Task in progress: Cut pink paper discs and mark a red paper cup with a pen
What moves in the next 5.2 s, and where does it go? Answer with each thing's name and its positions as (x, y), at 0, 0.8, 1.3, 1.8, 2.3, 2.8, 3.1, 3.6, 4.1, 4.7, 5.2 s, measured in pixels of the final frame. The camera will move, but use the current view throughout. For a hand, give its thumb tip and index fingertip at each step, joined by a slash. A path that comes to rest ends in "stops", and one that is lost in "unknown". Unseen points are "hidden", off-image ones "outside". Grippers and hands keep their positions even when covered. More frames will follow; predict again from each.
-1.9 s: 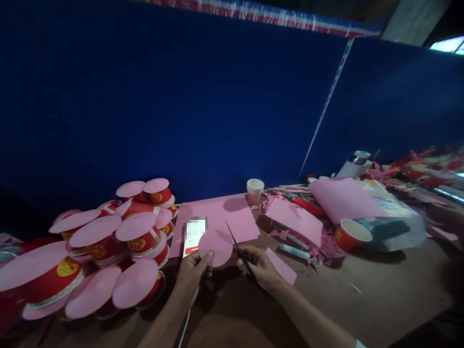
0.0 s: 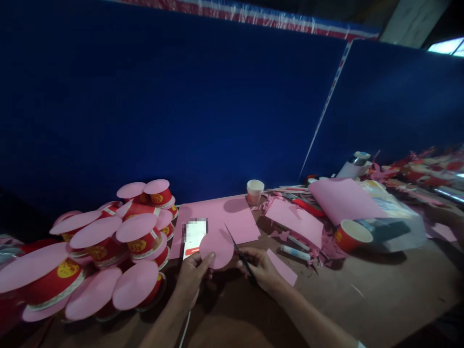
pink paper disc: (217, 249) (217, 250) (216, 250) (217, 250) (219, 251) (216, 257) (214, 258) (214, 260) (215, 259) (215, 255) (214, 262)
left hand: (217, 254)/(214, 260) (217, 256)/(213, 261) (216, 255)/(213, 252) (215, 254)/(213, 248) stops

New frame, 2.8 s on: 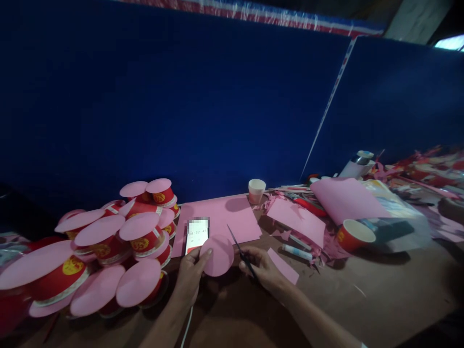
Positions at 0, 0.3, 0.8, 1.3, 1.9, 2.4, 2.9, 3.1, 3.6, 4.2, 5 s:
right hand: (238, 263)/(234, 254) (237, 268)/(231, 259) (237, 268)/(233, 264) (237, 267)/(231, 264) (237, 264)/(232, 257) (237, 268)/(233, 261) (236, 269)/(230, 264) (236, 271)/(230, 265) (236, 271)/(229, 264) stops

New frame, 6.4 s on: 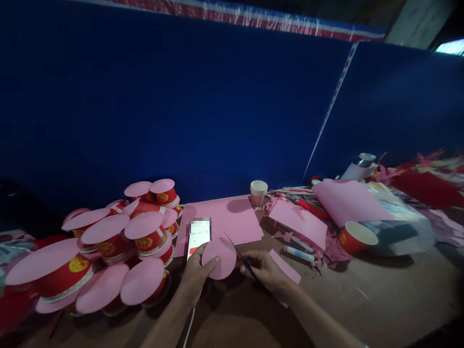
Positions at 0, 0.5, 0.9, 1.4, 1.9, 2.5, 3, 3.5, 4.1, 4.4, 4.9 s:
pink paper disc: (219, 258) (219, 259) (219, 259) (219, 259) (218, 259) (218, 259) (219, 258) (224, 254) (224, 254) stops
left hand: (221, 257)/(217, 242) (220, 257)/(214, 243) (220, 258)/(214, 243) (218, 255)/(214, 243) (218, 254)/(214, 242) (219, 254)/(214, 243) (220, 254)/(217, 245) (219, 255)/(219, 248) (221, 255)/(219, 247) (223, 257)/(222, 252) (223, 258)/(222, 249)
right hand: (241, 270)/(233, 260) (240, 270)/(234, 261) (241, 270)/(234, 261) (241, 270)/(234, 261) (240, 271)/(233, 260) (240, 270)/(234, 261) (241, 262)/(237, 251) stops

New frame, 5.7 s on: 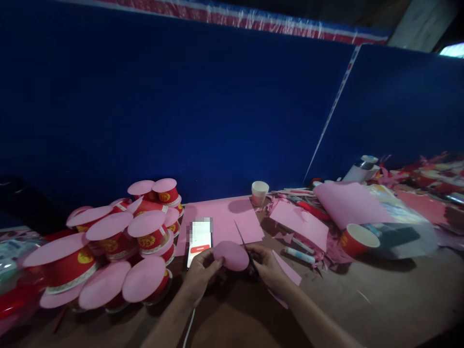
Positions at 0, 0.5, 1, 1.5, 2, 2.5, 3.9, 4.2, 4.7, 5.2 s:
pink paper disc: (231, 256) (232, 259) (234, 257) (231, 255) (224, 248) stops
left hand: (225, 258)/(225, 253) (226, 260)/(228, 256) (227, 260)/(228, 255) (226, 259)/(225, 254) (219, 251)/(220, 251) stops

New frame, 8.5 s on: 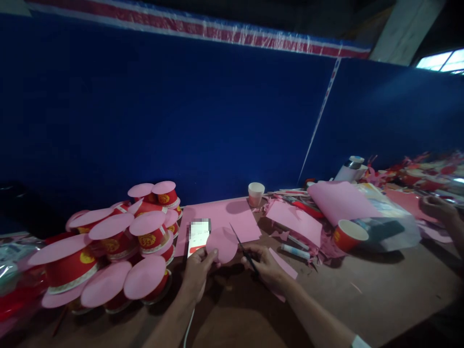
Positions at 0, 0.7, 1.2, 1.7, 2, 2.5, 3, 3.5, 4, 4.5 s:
pink paper disc: (222, 246) (221, 245) (224, 243) (228, 241) (230, 241) (231, 242) (230, 241) (229, 241) (223, 237) (211, 229)
black-handled scissors: (244, 251) (245, 249) (253, 241) (250, 240) (248, 239) (249, 238) (248, 239) (247, 239) (246, 241) (245, 245)
left hand: (219, 249)/(219, 246) (219, 250)/(217, 246) (219, 250)/(220, 248) (220, 251)/(218, 246) (221, 253)/(218, 250) (220, 252)/(219, 249) (220, 251)/(217, 249) (219, 251)/(217, 249) (214, 247)/(213, 246) (204, 243)/(200, 242)
right hand: (241, 261)/(235, 251) (241, 258)/(238, 249) (251, 244)/(258, 250) (250, 245)/(251, 235) (250, 246)/(248, 232) (251, 243)/(251, 237) (249, 244)/(250, 239) (248, 244)/(250, 239) (248, 245)/(247, 237) (247, 257)/(243, 244)

